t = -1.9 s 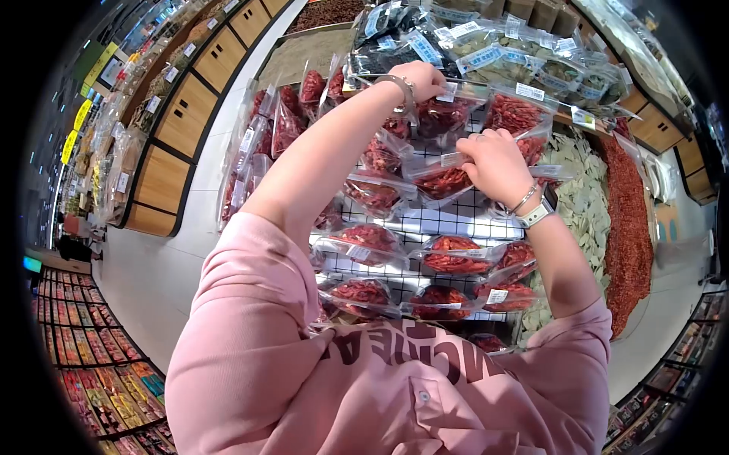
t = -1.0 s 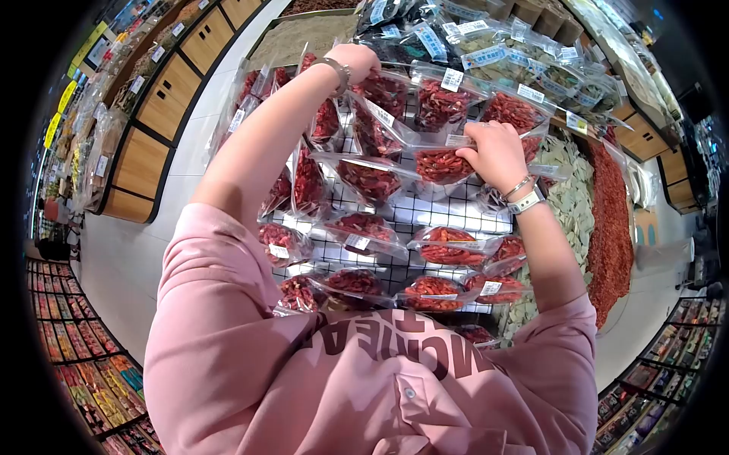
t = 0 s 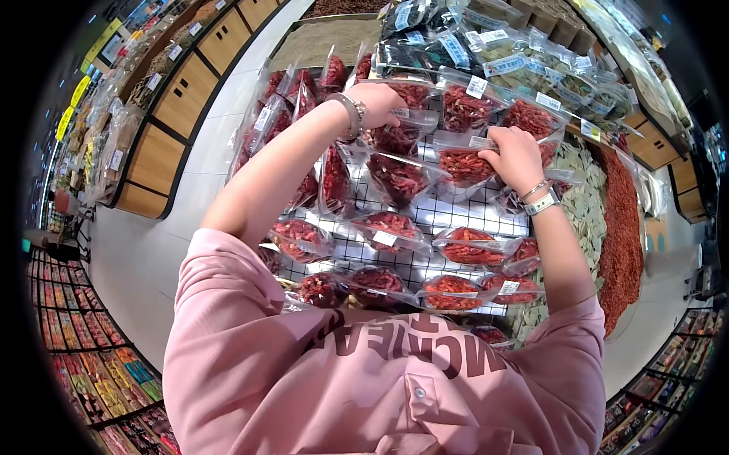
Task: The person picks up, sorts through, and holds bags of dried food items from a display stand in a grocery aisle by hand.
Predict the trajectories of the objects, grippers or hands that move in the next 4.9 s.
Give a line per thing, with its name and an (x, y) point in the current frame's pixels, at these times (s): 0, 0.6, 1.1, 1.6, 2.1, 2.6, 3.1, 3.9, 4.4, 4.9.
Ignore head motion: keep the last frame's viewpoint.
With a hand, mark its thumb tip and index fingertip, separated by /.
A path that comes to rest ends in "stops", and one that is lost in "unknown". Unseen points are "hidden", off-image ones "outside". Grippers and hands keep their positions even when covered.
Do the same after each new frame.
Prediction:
clear bag of dark red chilies: (398, 179) (398, 179) (398, 179) (407, 185) (391, 176) (392, 183) (383, 179) (384, 185) stops
clear bag of deep red chilies: (513, 198) (513, 198) (513, 198) (545, 198) (539, 195) (528, 191) stops
left hand: (396, 123)/(397, 112) (394, 127)/(397, 106) (442, 126)/(442, 108) (416, 179)/(420, 151) (371, 154)/(377, 150) (379, 165)/(382, 153) (360, 159)/(363, 153) (376, 121)/(377, 104) (379, 115)/(379, 98) (379, 116)/(379, 96)
right hand: (482, 153)/(493, 145) (528, 141)/(512, 118) (560, 144)/(561, 145) (571, 182)/(563, 164) (567, 187)/(568, 171) (521, 155)/(517, 124) (482, 146)/(487, 136) (486, 155)/(491, 146) (486, 146)/(487, 136) (491, 144)/(487, 121)

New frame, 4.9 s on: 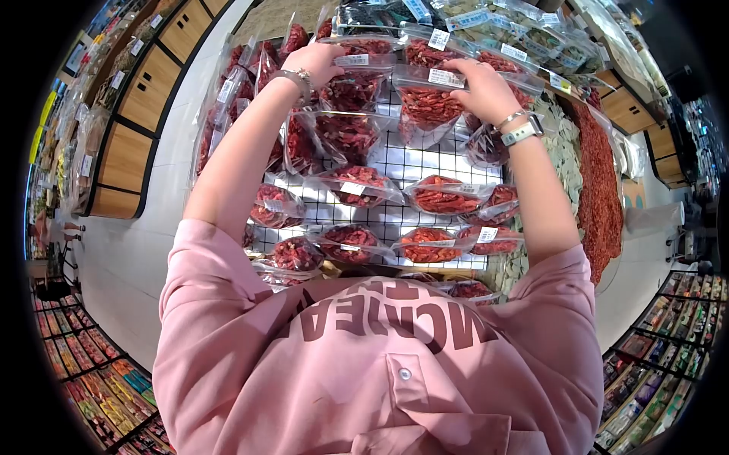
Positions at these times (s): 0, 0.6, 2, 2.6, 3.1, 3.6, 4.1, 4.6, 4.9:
left hand: (340, 71)/(340, 52) (436, 86)/(436, 66) (508, 201)/(507, 186) (508, 210)/(516, 183) (531, 360)/(522, 355) (461, 358)/(468, 339) (432, 365)/(438, 348) (385, 371)/(384, 354) (364, 363)/(365, 349)
right hand: (456, 89)/(450, 67) (606, 253)/(600, 269) (552, 410)/(564, 402) (555, 419)/(563, 412) (561, 404)/(570, 396) (582, 452)/(591, 450) outside outside outside

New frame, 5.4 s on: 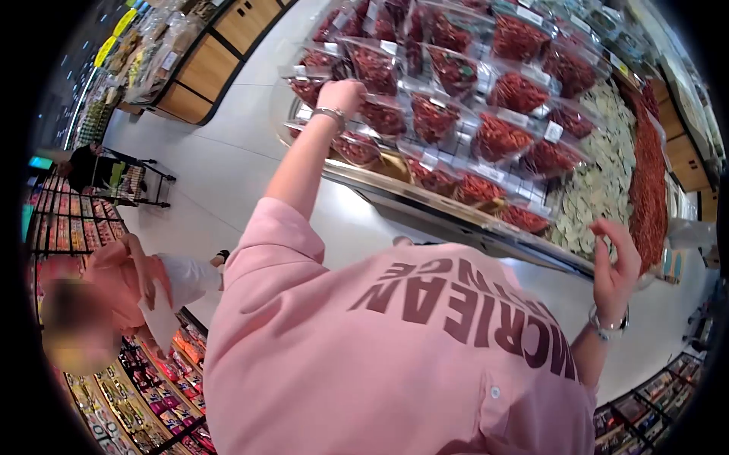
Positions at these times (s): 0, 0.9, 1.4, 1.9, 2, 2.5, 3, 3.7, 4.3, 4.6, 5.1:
small bag of dried red chilies: (379, 116) (369, 113) (365, 112) (365, 112) (365, 112) (365, 112) (365, 113) (369, 109) stops
left hand: (357, 100)/(360, 97) (349, 98)/(360, 87) (359, 44)/(369, 36) (367, 45)/(366, 45) (368, 45)/(367, 44) (371, 56)/(373, 39) (351, 104)/(347, 95) (349, 91)/(354, 85) (350, 95)/(353, 88) (353, 90)/(355, 84) (351, 98)/(356, 82)
right hand: (602, 244)/(602, 223) (587, 252)/(590, 226) (585, 261)/(587, 234) (576, 261)/(579, 236) (573, 260)/(576, 234) (565, 251)/(568, 225) (557, 242)/(559, 216) (538, 247)/(539, 218) (528, 244)/(530, 212) (527, 246)/(529, 214) (524, 247)/(523, 215)

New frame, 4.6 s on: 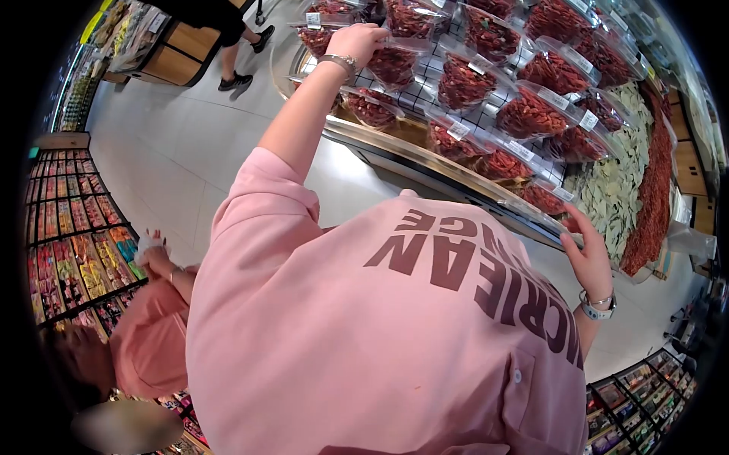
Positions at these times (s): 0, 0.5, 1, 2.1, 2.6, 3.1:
left hand: (379, 43)/(382, 37) (377, 52)/(385, 35) (355, 71)/(365, 59) (372, 113)/(378, 104) unknown
right hand: (564, 238)/(569, 205) (561, 238)/(562, 205) (559, 237)/(561, 205) (550, 238)/(552, 201) (506, 239)/(503, 202) unknown

